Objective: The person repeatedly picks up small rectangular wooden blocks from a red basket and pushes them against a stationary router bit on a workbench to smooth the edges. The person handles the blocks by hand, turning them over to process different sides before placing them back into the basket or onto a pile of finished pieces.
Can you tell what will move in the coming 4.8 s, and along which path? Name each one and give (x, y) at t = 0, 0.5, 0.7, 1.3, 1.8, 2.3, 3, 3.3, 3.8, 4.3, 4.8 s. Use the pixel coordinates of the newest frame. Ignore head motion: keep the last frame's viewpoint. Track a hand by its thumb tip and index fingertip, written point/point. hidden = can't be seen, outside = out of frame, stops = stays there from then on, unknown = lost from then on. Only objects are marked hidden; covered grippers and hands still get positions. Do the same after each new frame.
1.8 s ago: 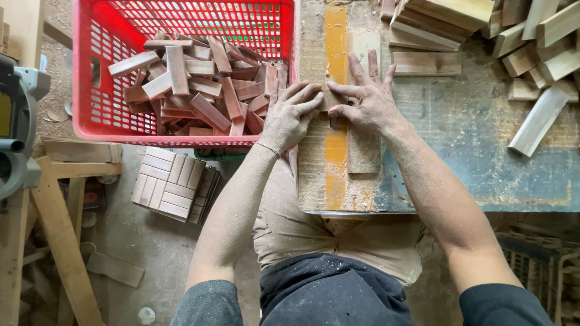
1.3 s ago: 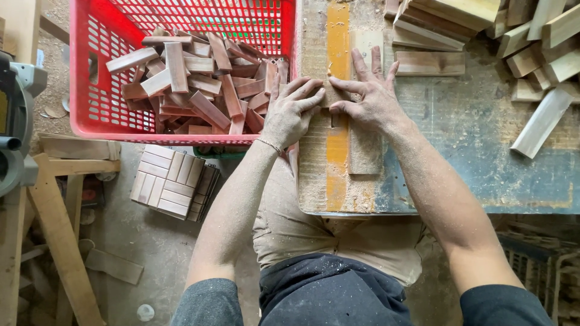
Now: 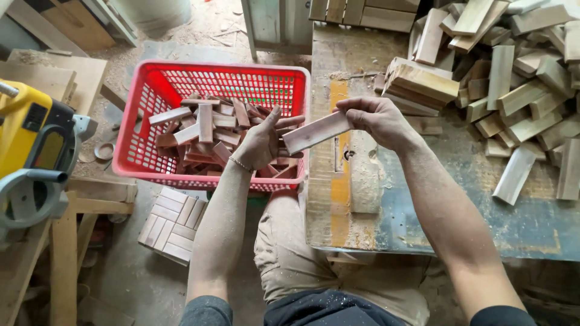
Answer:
pale wooden block: (317, 132) (246, 130) hidden hidden hidden hidden hidden hidden hidden hidden hidden
light brown wooden block: (420, 126) (420, 126) (420, 126) (441, 127) (379, 118) (334, 178) (333, 159) (334, 150) (334, 144) (333, 128) (334, 111)
left hand: (278, 105)/(306, 119) (239, 128)/(225, 125) (297, 127)/(283, 116) (400, 145)/(389, 112) (365, 124)/(344, 84) (344, 197)/(348, 168) (325, 173)/(326, 156) (326, 167)/(329, 149) (327, 161)/(329, 144) (326, 146)/(330, 131) (329, 109)/(329, 113)
right hand: (348, 113)/(342, 102) (337, 115)/(339, 96) (401, 125)/(408, 110) (432, 148)/(460, 126) (343, 169)/(348, 146) (359, 171)/(362, 154) (333, 174)/(334, 151) (333, 167)/(334, 144) (334, 161)/(334, 138) (336, 146)/(334, 126) (345, 125)/(339, 104)

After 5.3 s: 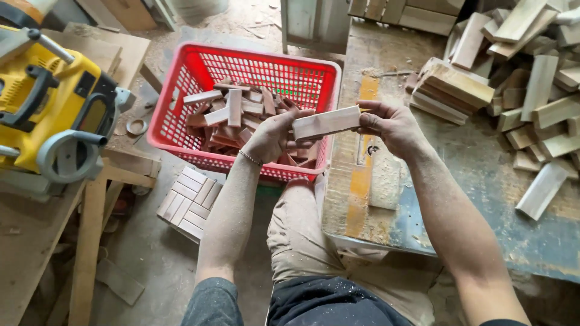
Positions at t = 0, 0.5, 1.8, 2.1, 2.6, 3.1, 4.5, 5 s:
yellow and brown wooden block: (460, 84) (460, 84) (341, 167) (343, 167) (348, 161) (351, 148) (352, 136) (358, 108)
left hand: (299, 110)/(313, 112) (294, 107)/(281, 107) (324, 149)/(318, 150) (327, 152)/(320, 150) (347, 169)/(349, 148) (350, 159)/(351, 137) (353, 142)/(355, 123) (357, 114)/(357, 96)
right hand: (360, 117)/(359, 102) (420, 123)/(427, 109) (363, 165)/(364, 161) (350, 180)/(357, 156) (351, 169)/(358, 146) (354, 155)/(360, 134) (357, 145)/(359, 125) (357, 115)/(363, 96)

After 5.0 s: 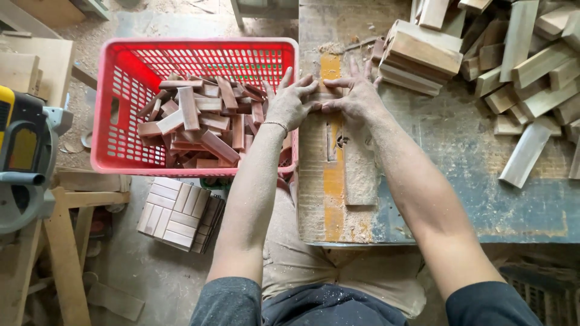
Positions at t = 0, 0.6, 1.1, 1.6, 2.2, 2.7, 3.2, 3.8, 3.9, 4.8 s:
yellow and brown wooden block: (322, 94) (318, 107) (287, 131) hidden hidden (241, 134) stops
tan wooden block: (426, 53) (426, 53) (426, 53) (426, 53) (401, 90) (314, 159) (323, 173) (327, 147) (326, 145) (327, 114)
left hand: (320, 104)/(318, 82) (312, 107)/(314, 125) (278, 133)/(293, 139) (362, 93)/(342, 68) (372, 97)/(365, 73) (287, 159)/(281, 148) (315, 183)/(315, 166) (324, 157)/(323, 139) (323, 155)/(321, 137) (324, 124)/(325, 107)
right hand: (320, 108)/(324, 82) (345, 108)/(338, 84) (352, 134)/(347, 118) (437, 105)/(455, 82) (421, 109)/(439, 90) (342, 165)/(343, 158) (327, 184)/(333, 159) (331, 156)/(334, 135) (332, 154)/(333, 133) (331, 122)/(332, 102)

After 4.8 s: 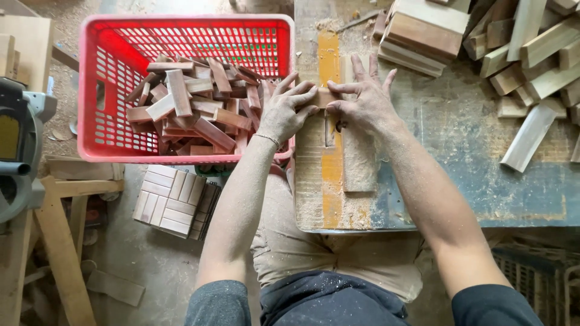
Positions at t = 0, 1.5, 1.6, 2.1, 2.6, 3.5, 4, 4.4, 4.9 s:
tan wooden block: (321, 98) (315, 153) (319, 149) (318, 122) (316, 97) (323, 124) hidden hidden hidden
left hand: (318, 109)/(319, 90) (318, 163)/(308, 134) (315, 160)/(317, 144) (316, 133)/(316, 117) (311, 107)/(315, 92) (287, 117)/(301, 109) (222, 103)/(204, 105) (383, 55)/(366, 25) (406, 60)/(397, 18)
right hand: (325, 106)/(326, 85) (323, 166)/(321, 138) (323, 161)/(323, 135) (323, 136)/(321, 110) (319, 109)/(317, 84) (366, 114)/(363, 89) (400, 112)/(403, 89) (439, 78)/(468, 53) (440, 79)/(472, 55)

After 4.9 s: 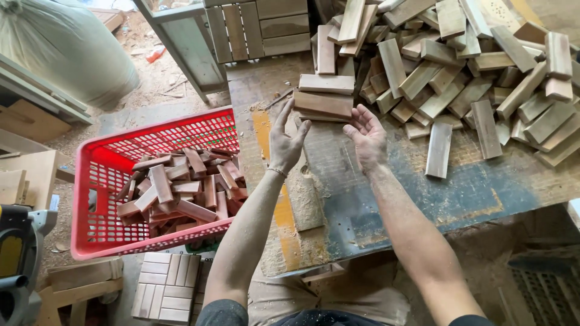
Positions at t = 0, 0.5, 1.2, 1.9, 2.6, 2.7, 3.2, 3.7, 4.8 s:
reddish brown wooden block: (323, 105) (278, 141) (276, 214) (276, 200) (274, 172) (274, 168) (268, 133) (265, 179) (266, 207)
left hand: (308, 121)/(292, 97) (273, 167)/(263, 138) (276, 230)/(274, 211) (272, 214)/(269, 198) (269, 183)/(267, 168) (268, 176)/(266, 164) (260, 145)/(259, 133) (242, 188)/(248, 169) (230, 216)/(224, 201)
right hand: (343, 127)/(360, 105) (267, 189)/(272, 169) (279, 224)/(275, 197) (272, 213)/(271, 191) (269, 180)/(267, 161) (268, 176)/(264, 155) (263, 144)/(264, 125) (258, 224)/(270, 172) (280, 215)/(276, 191)

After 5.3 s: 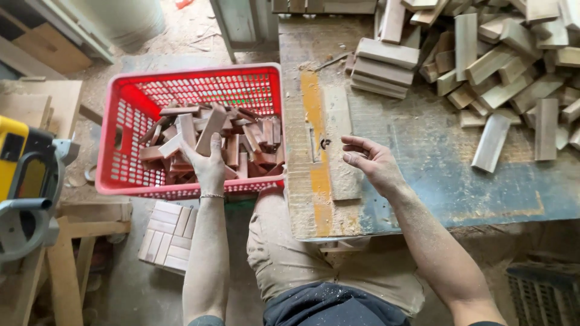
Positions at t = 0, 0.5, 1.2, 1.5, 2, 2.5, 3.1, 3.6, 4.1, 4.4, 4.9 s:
reddish brown wooden block: (211, 130) (221, 140) stops
grey-brown wooden block: (383, 72) (383, 72) (339, 132) (302, 175) (302, 175) (308, 154) (308, 144) (308, 136) (304, 99) (308, 91) (290, 153)
left hand: (218, 127)/(180, 133) (362, 100)/(347, 68) (312, 145)/(303, 127) (278, 171)/(272, 159) (295, 177)/(287, 152) (307, 163)/(306, 145) (307, 155)/(305, 137) (306, 147)/(305, 130) (307, 107)/(303, 92) (304, 100)/(301, 82) (290, 149)/(264, 127)
right hand: (343, 156)/(346, 136) (390, 103)/(417, 76) (362, 143)/(373, 126) (330, 173)/(329, 164) (310, 186)/(316, 163) (308, 164)/(313, 142) (308, 154)/(312, 135) (308, 147)/(312, 127) (307, 106)/(309, 87) (311, 102)/(318, 73) (302, 181)/(308, 143)

